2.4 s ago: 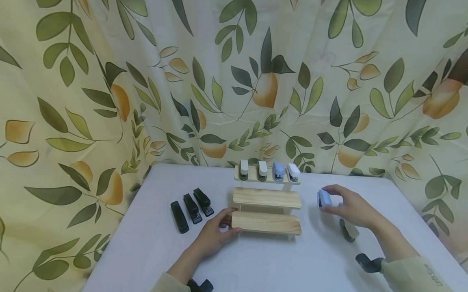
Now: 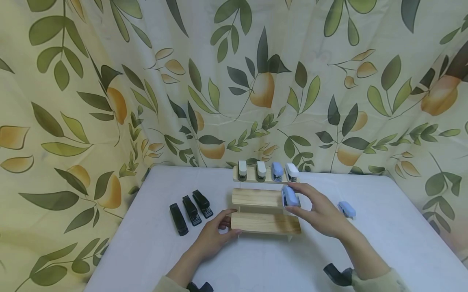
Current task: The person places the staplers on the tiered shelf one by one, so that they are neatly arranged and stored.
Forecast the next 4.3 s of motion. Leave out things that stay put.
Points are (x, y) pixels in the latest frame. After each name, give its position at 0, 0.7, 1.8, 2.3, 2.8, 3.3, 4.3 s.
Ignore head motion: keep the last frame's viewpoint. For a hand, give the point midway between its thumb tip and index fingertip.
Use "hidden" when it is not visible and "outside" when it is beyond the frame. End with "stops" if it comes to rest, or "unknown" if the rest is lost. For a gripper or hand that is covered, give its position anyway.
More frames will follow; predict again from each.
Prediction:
small blue stapler: (290, 198) (277, 198) (267, 197) (263, 196) (261, 196) (255, 195) (250, 193)
right hand: (294, 194) (281, 197) (272, 196) (269, 195) (266, 194) (261, 194) (255, 191)

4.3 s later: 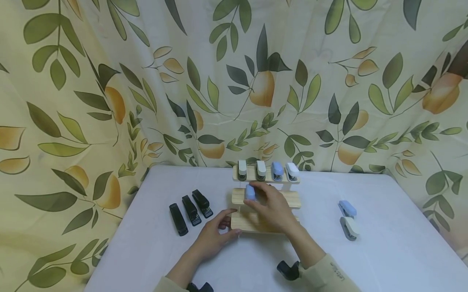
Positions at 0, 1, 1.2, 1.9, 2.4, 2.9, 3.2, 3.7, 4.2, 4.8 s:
right hand: (255, 191) (255, 192) (257, 193) (274, 198) (291, 201) (303, 201) (313, 201) (323, 204) (337, 209) (342, 213)

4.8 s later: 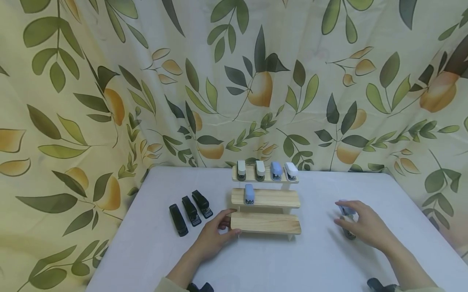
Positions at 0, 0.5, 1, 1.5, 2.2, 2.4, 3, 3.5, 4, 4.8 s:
right hand: (342, 212) (349, 216) (350, 219) (351, 221) (355, 222) (355, 223) (353, 224) (352, 224) (353, 225) (350, 221)

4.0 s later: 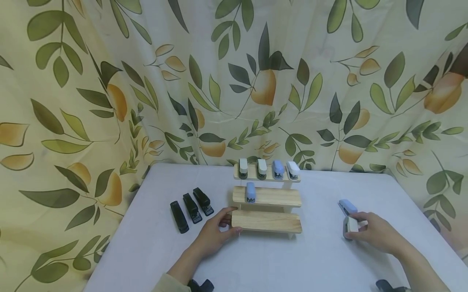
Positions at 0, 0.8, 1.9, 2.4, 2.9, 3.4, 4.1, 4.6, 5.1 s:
small off-white stapler: (350, 228) (347, 224) (332, 212) (326, 208) (319, 204) (312, 202) (302, 200) (293, 198) (284, 197)
right hand: (354, 225) (351, 221) (336, 211) (329, 208) (322, 203) (316, 201) (307, 198) (298, 197) (289, 197)

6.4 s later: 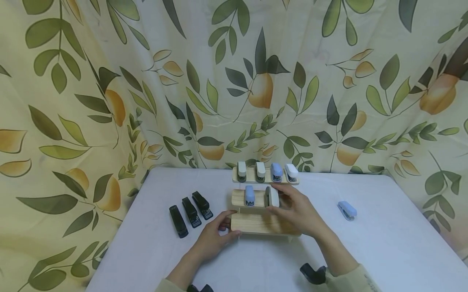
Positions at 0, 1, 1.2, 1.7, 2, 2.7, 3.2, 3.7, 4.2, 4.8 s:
right hand: (276, 196) (273, 194) (272, 193) (271, 193) (271, 193) (283, 197) (320, 195) (346, 199) (353, 204) (353, 209)

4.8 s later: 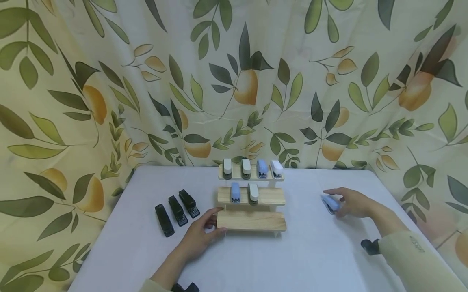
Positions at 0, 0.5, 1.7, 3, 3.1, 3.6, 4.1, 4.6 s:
small blue stapler: (331, 203) (330, 203) (326, 203) (312, 200) (311, 200) (307, 199) (302, 197) (295, 196)
right hand: (337, 203) (337, 204) (331, 204) (316, 199) (316, 199) (312, 197) (306, 196) (300, 195)

